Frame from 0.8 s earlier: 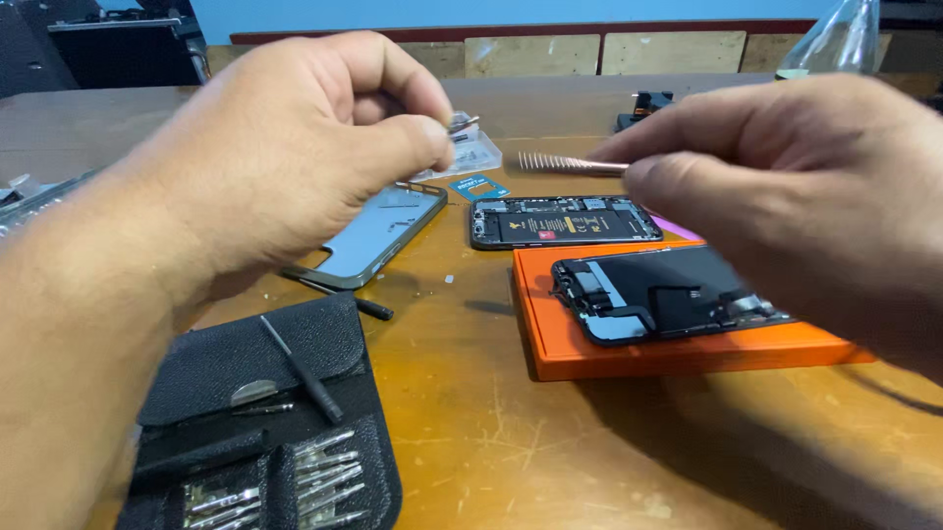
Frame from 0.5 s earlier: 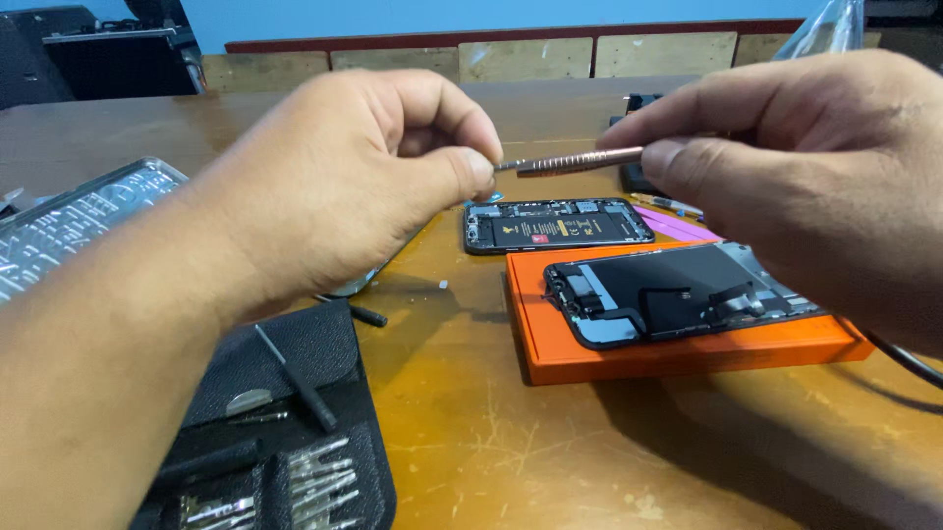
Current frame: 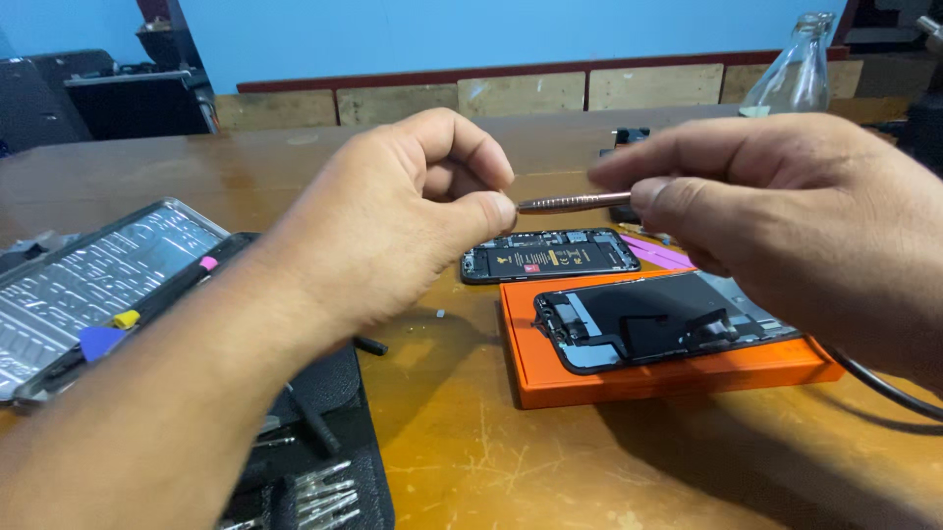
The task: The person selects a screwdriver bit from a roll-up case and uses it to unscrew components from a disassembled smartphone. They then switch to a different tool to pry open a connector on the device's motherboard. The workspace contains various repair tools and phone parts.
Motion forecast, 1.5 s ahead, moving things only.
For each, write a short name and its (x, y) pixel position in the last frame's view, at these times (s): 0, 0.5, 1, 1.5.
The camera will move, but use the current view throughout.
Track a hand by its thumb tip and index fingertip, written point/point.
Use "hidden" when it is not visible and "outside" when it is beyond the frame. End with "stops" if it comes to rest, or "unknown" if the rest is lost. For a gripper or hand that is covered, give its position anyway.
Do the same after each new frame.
copper-colored precision screwdriver handle: (607, 199) (637, 188) (636, 176) (629, 185)
small metal screwdriver bit: (516, 208) (545, 202) (544, 224) (539, 229)
left hand: (513, 208)/(510, 195) (538, 207)/(539, 182) (542, 235)/(534, 230) (538, 239)/(524, 244)
right hand: (646, 192)/(614, 183) (678, 122)/(641, 179) (676, 162)/(635, 154) (657, 159)/(637, 174)

